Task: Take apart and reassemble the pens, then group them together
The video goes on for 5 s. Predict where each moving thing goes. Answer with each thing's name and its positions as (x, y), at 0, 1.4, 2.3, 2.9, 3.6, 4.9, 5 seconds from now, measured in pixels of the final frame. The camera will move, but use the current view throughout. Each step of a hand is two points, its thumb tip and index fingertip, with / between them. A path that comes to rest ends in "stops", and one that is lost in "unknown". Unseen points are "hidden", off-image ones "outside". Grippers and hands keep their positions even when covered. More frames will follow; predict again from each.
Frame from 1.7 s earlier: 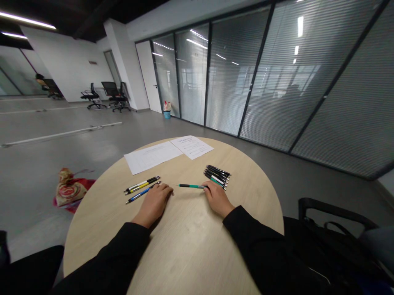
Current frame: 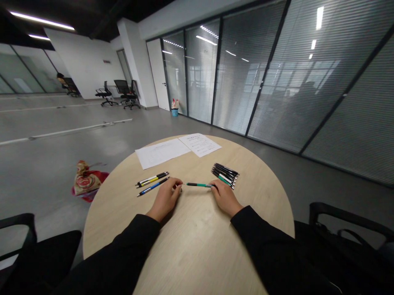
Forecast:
left hand: (181, 186)/(182, 187) (182, 189)/(184, 184) (181, 186)/(181, 184) (184, 184)/(184, 191) (183, 184)/(180, 196) (185, 186)/(182, 196) (186, 188)/(184, 193)

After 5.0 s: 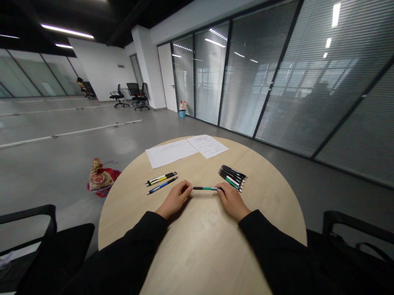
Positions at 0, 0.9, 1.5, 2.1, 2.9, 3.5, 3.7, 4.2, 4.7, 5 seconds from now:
green pen with black grip: (206, 188) (206, 188) (205, 187) (199, 192) (194, 193) (193, 200) stops
small silver pen tip: (192, 188) (191, 187) (191, 186) (186, 179) hidden hidden hidden hidden hidden hidden
left hand: (193, 187)/(191, 192) (196, 192)/(193, 187) (194, 186)/(192, 190) (187, 178)/(189, 180) (187, 178)/(190, 180) (195, 181)/(202, 186) (195, 181)/(204, 187) stops
right hand: (218, 190)/(214, 190) (219, 188)/(214, 188) (219, 188)/(214, 188) (206, 201)/(202, 199) (201, 210)/(193, 201) (192, 225)/(192, 223) stops

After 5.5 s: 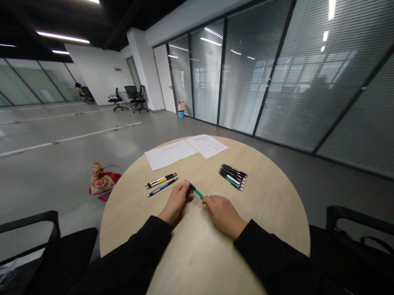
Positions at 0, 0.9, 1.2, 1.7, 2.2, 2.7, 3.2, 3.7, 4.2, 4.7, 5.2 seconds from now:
green pen with black grip: (198, 193) (209, 191) (225, 183) (230, 182) (228, 181) stops
blue pen with black grip: (162, 188) (162, 188) (162, 188) (162, 187) (163, 184) (173, 178) (196, 191) (205, 190) (207, 190) stops
left hand: (191, 181)/(194, 190) (196, 186)/(198, 186) (191, 186)/(192, 184) (173, 184)/(174, 182) (168, 185)/(169, 182) (174, 181)/(177, 173) (188, 186)/(191, 182) (195, 191)/(197, 186) (194, 193)/(194, 193) (192, 190)/(192, 191) (192, 189)/(191, 191)
right hand: (208, 206)/(203, 205) (218, 197)/(215, 196) (232, 190)/(230, 189) (237, 187)/(234, 185) (236, 184)/(234, 185) (221, 193)/(217, 194) (210, 199)/(209, 194) (213, 196)/(214, 201) (218, 189)/(219, 196) (219, 188)/(218, 193) (222, 187)/(218, 185)

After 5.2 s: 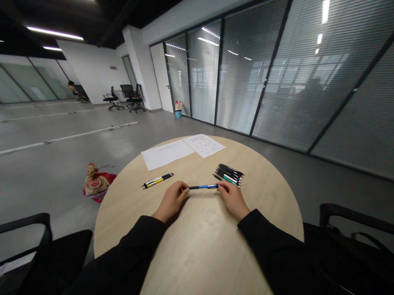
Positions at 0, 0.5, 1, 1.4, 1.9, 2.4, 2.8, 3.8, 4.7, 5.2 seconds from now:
right hand: (219, 187)/(215, 185) (219, 187)/(217, 186) (220, 184)/(218, 183) (220, 185)/(218, 185) (220, 186)/(219, 190) (218, 188)/(217, 187) (219, 187)/(217, 187) (220, 186)/(219, 192) (220, 186)/(221, 194) (220, 184)/(223, 194)

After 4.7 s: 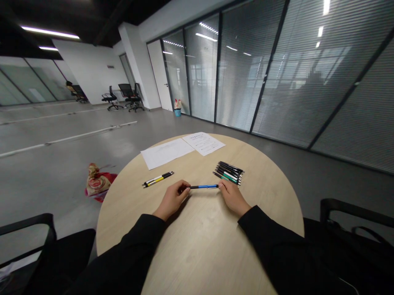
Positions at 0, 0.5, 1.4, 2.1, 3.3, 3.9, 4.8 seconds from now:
right hand: (220, 183)/(221, 191) (220, 182)/(223, 191) (220, 181)/(224, 191) (218, 184)/(217, 184) (220, 183)/(219, 185) (220, 182)/(219, 187) (221, 182)/(221, 188)

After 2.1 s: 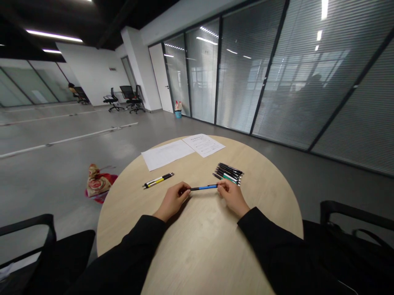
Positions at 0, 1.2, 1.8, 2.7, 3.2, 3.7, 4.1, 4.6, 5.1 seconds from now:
right hand: (218, 186)/(216, 186) (219, 184)/(218, 187) (219, 184)/(219, 188) (220, 184)/(220, 190) (220, 183)/(221, 191) (220, 183)/(223, 193) (221, 182)/(224, 192) (220, 183)/(219, 191) (217, 186)/(217, 191)

